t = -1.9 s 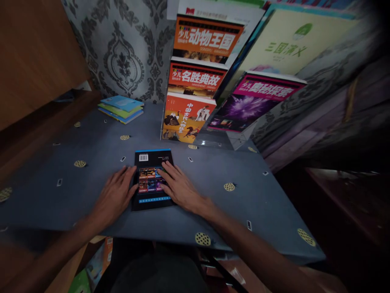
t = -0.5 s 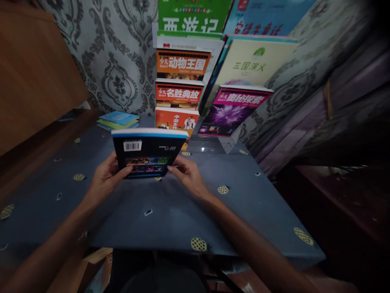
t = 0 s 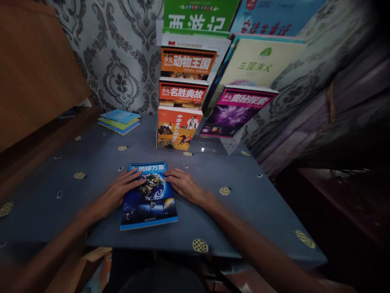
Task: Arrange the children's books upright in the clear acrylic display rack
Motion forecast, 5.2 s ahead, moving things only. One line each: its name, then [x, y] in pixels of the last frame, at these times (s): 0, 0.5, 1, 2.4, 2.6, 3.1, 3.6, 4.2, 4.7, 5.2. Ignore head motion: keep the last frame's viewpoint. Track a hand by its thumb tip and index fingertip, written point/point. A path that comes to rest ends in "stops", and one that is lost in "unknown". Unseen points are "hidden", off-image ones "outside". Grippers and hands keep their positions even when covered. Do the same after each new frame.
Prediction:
left hand: [128, 188]/[145, 181] [132, 190]/[139, 181] [131, 191]/[136, 181] [160, 184]/[167, 176] [163, 198]/[171, 192] [164, 223]/[178, 220] [142, 183]/[152, 180] [126, 168]/[140, 173] [128, 180]/[129, 173] [130, 179]/[133, 175]
right hand: [168, 181]/[161, 183] [147, 184]/[133, 176] [132, 183]/[127, 171] [167, 170]/[158, 159] [164, 172]/[158, 160] [159, 179]/[158, 161] [158, 187]/[155, 172] [120, 268]/[115, 234] [156, 207]/[156, 186] [155, 201]/[155, 181]

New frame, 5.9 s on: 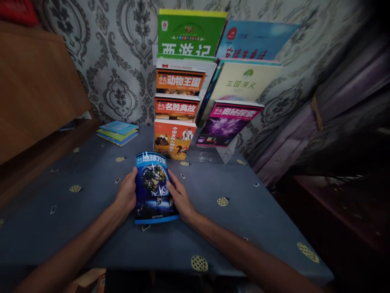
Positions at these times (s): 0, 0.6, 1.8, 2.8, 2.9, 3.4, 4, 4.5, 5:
blue Earth encyclopedia book: [154, 187] [158, 187] [160, 187] [161, 188] [161, 188] [160, 189] [163, 189] [160, 181] [164, 175]
left hand: [139, 167]/[144, 168] [139, 169]/[146, 169] [154, 178]/[154, 172] [158, 178]/[154, 176] [158, 180]/[153, 177] [159, 183]/[153, 176] [163, 188]/[157, 179] [148, 171]/[143, 172] [147, 171]/[146, 166]
right hand: [166, 180]/[166, 168] [171, 180]/[174, 165] [171, 177]/[169, 173] [172, 177]/[167, 176] [173, 178]/[165, 178] [175, 175]/[164, 178] [174, 175]/[168, 175] [174, 177]/[169, 172] [180, 173]/[173, 166]

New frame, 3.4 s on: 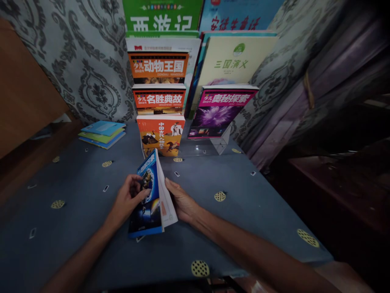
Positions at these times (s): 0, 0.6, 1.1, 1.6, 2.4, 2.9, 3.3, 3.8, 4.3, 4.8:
blue Earth encyclopedia book: [150, 195] [154, 194] [150, 187] [151, 182] [158, 175] [171, 166] [206, 150] [237, 111] [228, 106] [232, 101]
left hand: [149, 188]/[142, 181] [154, 193]/[147, 183] [133, 179]/[130, 177] [129, 181]/[131, 173] [143, 182]/[140, 185] [150, 177]/[149, 173] [186, 161]/[188, 159] [203, 124]/[208, 123] [196, 114]/[201, 110] [200, 110]/[204, 108]
right hand: [164, 179]/[154, 182] [163, 179]/[158, 178] [163, 180]/[160, 175] [169, 177]/[161, 169] [179, 175]/[170, 165] [190, 167]/[187, 164] [218, 150]/[216, 144] [258, 113]/[255, 112] [253, 106]/[248, 105] [255, 105]/[249, 105]

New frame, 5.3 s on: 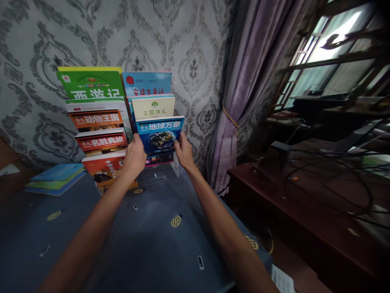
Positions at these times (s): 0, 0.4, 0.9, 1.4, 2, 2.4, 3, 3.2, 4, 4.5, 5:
blue Earth encyclopedia book: [159, 137] [158, 139] [158, 142] [158, 143] stops
left hand: [139, 149]/[141, 140] [139, 149]/[140, 140] [138, 149]/[139, 139] [142, 154]/[138, 141] [143, 156]/[140, 145] [142, 156]/[141, 148] [142, 154]/[141, 148] [142, 153]/[141, 148] [144, 155]/[140, 146] [147, 157]/[138, 144] [152, 206]/[157, 190]
right hand: [174, 140]/[172, 138] [173, 141]/[171, 136] [173, 145]/[170, 139] [174, 146]/[172, 140] [175, 149]/[172, 146] [173, 148]/[170, 145] [172, 149]/[169, 144] [172, 149]/[169, 144] [173, 150]/[171, 142] [173, 149]/[171, 143] [176, 148]/[173, 142]

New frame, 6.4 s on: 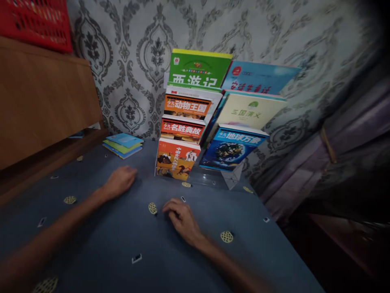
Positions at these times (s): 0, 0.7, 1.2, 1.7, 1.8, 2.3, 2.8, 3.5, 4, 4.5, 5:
light blue paperback with girl on cover: [124, 140] [126, 140] [126, 142] [125, 145] [122, 146] [119, 149] [111, 170] [124, 243] [122, 241] [131, 233] [130, 233]
left hand: [132, 174]/[134, 173] [134, 146]/[128, 144] unknown
right hand: [170, 212]/[160, 216] [166, 214]/[156, 218] [166, 214]/[156, 219] [165, 215]/[156, 219] [165, 216]/[156, 220] [166, 217]/[156, 220] [165, 215]/[154, 220] [84, 236]/[89, 217] [131, 213]/[135, 196] [143, 226]/[150, 204] [144, 226]/[150, 204]

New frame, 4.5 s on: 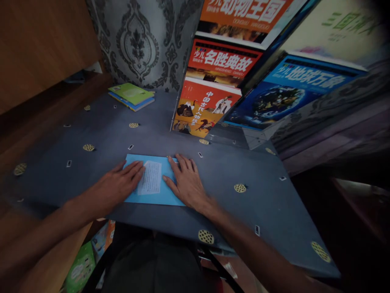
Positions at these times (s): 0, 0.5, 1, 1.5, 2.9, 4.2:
light blue paperback with girl on cover: [152, 179] [151, 179] [152, 179] [153, 180] [160, 163] [154, 174]
left hand: [128, 187]/[149, 171] [122, 172]/[136, 157] [120, 174]/[132, 160] [129, 214]/[137, 187] [127, 138]/[130, 141] [143, 146]/[144, 144]
right hand: [163, 175]/[168, 157] [164, 175]/[168, 158] [163, 200]/[163, 175] [168, 223]/[158, 200] [192, 172]/[184, 166] [171, 185]/[176, 187]

